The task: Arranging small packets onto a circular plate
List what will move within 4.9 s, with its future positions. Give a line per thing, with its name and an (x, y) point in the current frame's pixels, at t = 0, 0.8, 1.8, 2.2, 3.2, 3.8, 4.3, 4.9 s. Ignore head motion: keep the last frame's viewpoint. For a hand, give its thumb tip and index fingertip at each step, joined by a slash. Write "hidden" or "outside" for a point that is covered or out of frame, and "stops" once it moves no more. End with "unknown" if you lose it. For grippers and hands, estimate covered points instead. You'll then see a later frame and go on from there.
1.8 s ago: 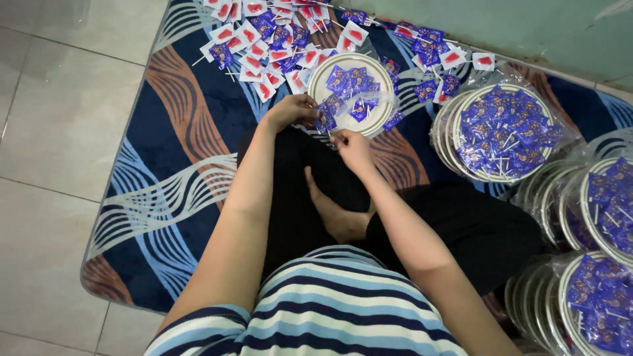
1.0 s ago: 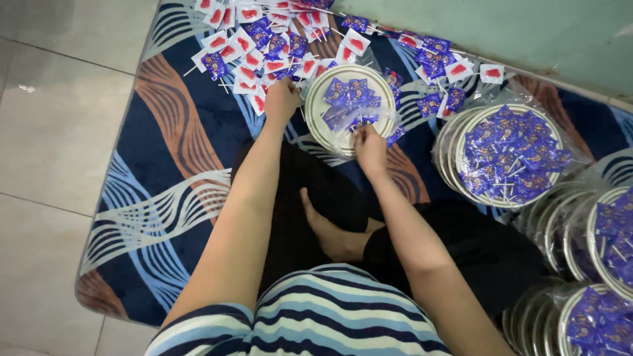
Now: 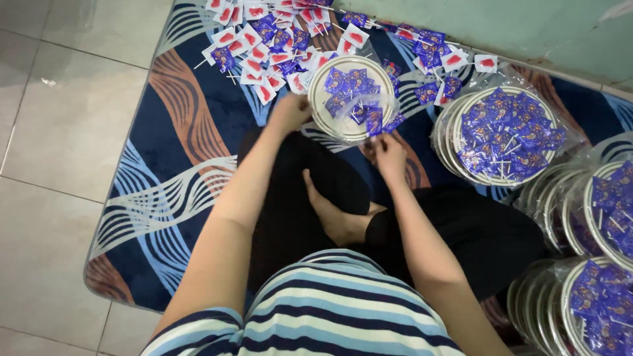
purple lollipop packet: (374, 121) (362, 104) hidden hidden hidden hidden hidden hidden
purple lollipop packet: (264, 92) (283, 101) (351, 128) (344, 141) (357, 113) hidden hidden hidden
left hand: (315, 111)/(312, 106) (275, 98)/(278, 88) (350, 129)/(360, 123) (339, 140)/(352, 129) (287, 97)/(299, 78) (295, 104)/(296, 102) (294, 115)/(292, 104) (298, 103)/(293, 97)
right hand: (373, 137)/(374, 140) (348, 122)/(349, 122) (360, 141)/(355, 137) (361, 149)/(360, 146) (381, 141)/(387, 138) (371, 152)/(376, 150) (369, 154)/(372, 153) (377, 150)/(378, 149)

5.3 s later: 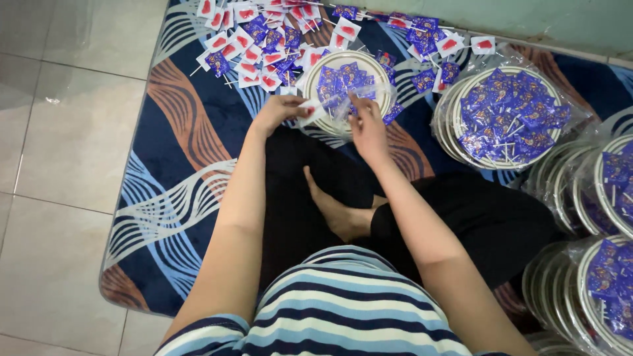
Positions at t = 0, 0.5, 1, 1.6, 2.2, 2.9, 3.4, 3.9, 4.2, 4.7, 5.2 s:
clear plastic bag of lollipops: (347, 88) (347, 88) (347, 88) (337, 76) (339, 73) stops
purple lollipop packet: (310, 112) (307, 114) (384, 97) (352, 100) hidden hidden hidden hidden hidden hidden hidden
purple lollipop packet: hidden hidden hidden (283, 67) (303, 75) (373, 111) (362, 85) (360, 101) (366, 97) (359, 90) hidden
purple lollipop packet: hidden hidden hidden hidden hidden hidden hidden hidden (270, 64) (274, 66) (320, 98)
left hand: (309, 111)/(309, 101) (311, 109)/(311, 102) (286, 82)/(287, 75) (274, 74)/(271, 53) (305, 84)/(299, 70) (288, 81)/(286, 70) (276, 82)/(274, 58) (282, 86)/(279, 67) (280, 88)/(277, 72) (274, 77)/(272, 64) (312, 101)/(313, 90)
right hand: (350, 116)/(349, 95) (342, 128)/(341, 120) (387, 123)/(383, 123) (366, 96)/(360, 95) (373, 94)/(375, 93) (379, 133)/(381, 133) (367, 96)/(373, 101) (349, 122)/(352, 124) (366, 104)/(368, 110) (365, 89)/(370, 84) (334, 104)/(336, 82)

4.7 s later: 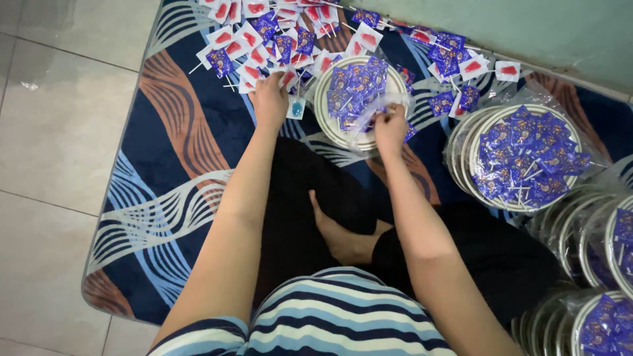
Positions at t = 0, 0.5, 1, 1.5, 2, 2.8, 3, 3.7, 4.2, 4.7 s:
purple lollipop packet: (286, 77) (334, 123) (357, 113) (381, 127) (370, 110) hidden hidden hidden hidden hidden
purple lollipop packet: hidden hidden (250, 84) (250, 84) (250, 84) (261, 72) (300, 77) (383, 126) (369, 103) (372, 120)
purple lollipop packet: hidden hidden hidden hidden hidden hidden hidden hidden (249, 68) (316, 76)
left hand: (285, 89)/(284, 76) (326, 126)/(327, 112) (349, 122)/(346, 116) (335, 119)/(338, 115) (245, 100)/(242, 81) (255, 83)/(254, 80) (296, 89)/(294, 87) (288, 94)/(286, 89) (279, 75)/(270, 74) (302, 87)/(299, 86)
right hand: (381, 112)/(387, 107) (350, 133)/(354, 112) (361, 140)/(362, 138) (388, 149)/(384, 149) (375, 120)/(380, 122) (369, 114)/(373, 117) (359, 118)/(362, 116) (384, 150)/(384, 150) (368, 117)/(372, 123) (362, 135)/(365, 135)

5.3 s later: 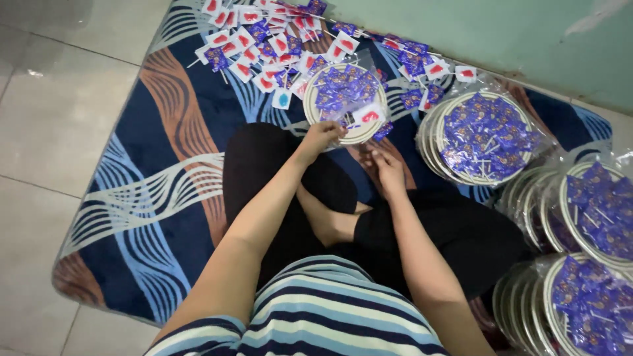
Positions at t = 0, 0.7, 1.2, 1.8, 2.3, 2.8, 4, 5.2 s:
purple lollipop packet: (368, 117) (385, 155) (367, 129) (352, 114) (346, 114) hidden hidden hidden
pile of lollipop packets: (267, 44) (267, 44) (267, 44) (267, 44) (267, 44) (261, 45) (257, 93) (256, 94)
left hand: (345, 129)/(345, 131) (353, 157)/(356, 161) (283, 97)/(282, 96) (276, 78)/(272, 58) (281, 77)/(273, 61) (252, 44)/(244, 20) (254, 97)/(248, 93) (244, 79)/(238, 75)
right hand: (372, 150)/(368, 145) (357, 153)/(356, 152) (370, 143)/(365, 149) (355, 133)/(352, 118) (352, 115)/(354, 104) (270, 50)/(281, 21) (275, 103)/(276, 83) (305, 97)/(315, 82)

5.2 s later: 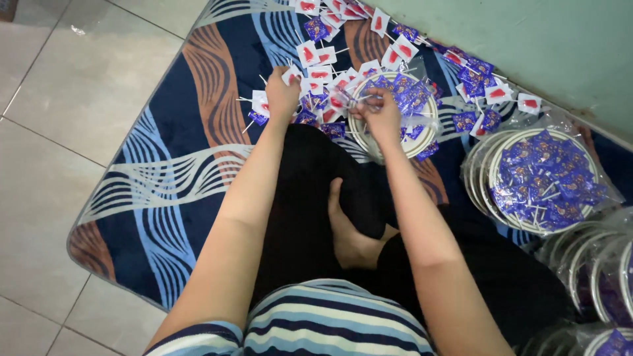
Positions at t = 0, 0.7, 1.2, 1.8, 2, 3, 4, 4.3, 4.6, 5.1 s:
purple lollipop packet: (341, 98) (417, 146) (409, 134) hidden hidden hidden hidden hidden hidden hidden
purple lollipop packet: (292, 76) (344, 95) (371, 111) (378, 121) (383, 124) (398, 124) hidden hidden hidden hidden
purple lollipop packet: hidden hidden hidden hidden hidden (312, 81) (393, 152) (408, 148) (436, 153) (407, 142)
left hand: (295, 75)/(288, 69) (334, 95)/(330, 90) (360, 110)/(359, 102) (368, 119)/(365, 111) (354, 110)/(361, 106) (315, 90)/(316, 82) (372, 143)/(375, 135) (361, 126)/(365, 115) (319, 100)/(312, 86) (327, 108)/(325, 99)
right hand: (357, 106)/(370, 91) (434, 157)/(433, 155) (414, 149)/(420, 156) (396, 138)/(396, 134) (406, 142)/(406, 137) (396, 138)/(394, 133) (385, 159)/(393, 141) (403, 149)/(409, 149) (430, 152)/(440, 162) (416, 166)/(415, 164)

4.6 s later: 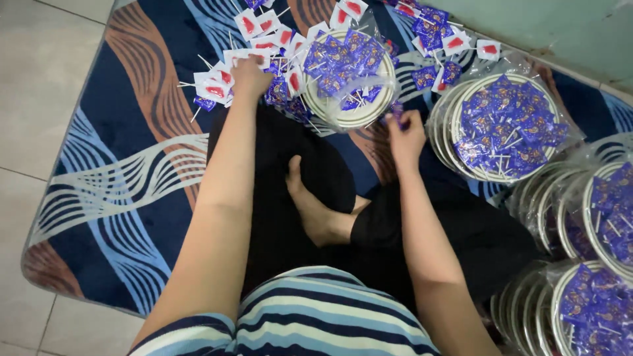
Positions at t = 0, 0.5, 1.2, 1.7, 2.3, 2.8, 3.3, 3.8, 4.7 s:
purple lollipop packet: (398, 116) (369, 109) (352, 93) hidden hidden hidden hidden hidden hidden
purple lollipop packet: hidden hidden (287, 57) (317, 79) (323, 69) (356, 50) (360, 110) (356, 101) hidden
purple lollipop packet: hidden hidden hidden hidden (290, 65) (304, 71) (307, 83) (318, 92) (364, 109)
left hand: (270, 76)/(261, 62) (281, 83)/(279, 74) (272, 53)/(275, 52) (309, 67)/(304, 66) (290, 65)/(275, 55) (301, 73)/(296, 56) (304, 83)/(302, 72) (309, 94)/(305, 83) (262, 81)/(267, 74)
right hand: (391, 116)/(402, 125) (380, 132)/(380, 130) (357, 95)/(363, 101) (333, 66)/(333, 44) (343, 64)/(333, 48) (369, 60)/(372, 60) (373, 127)/(375, 125) (362, 106)/(363, 104) (372, 126)/(376, 132)

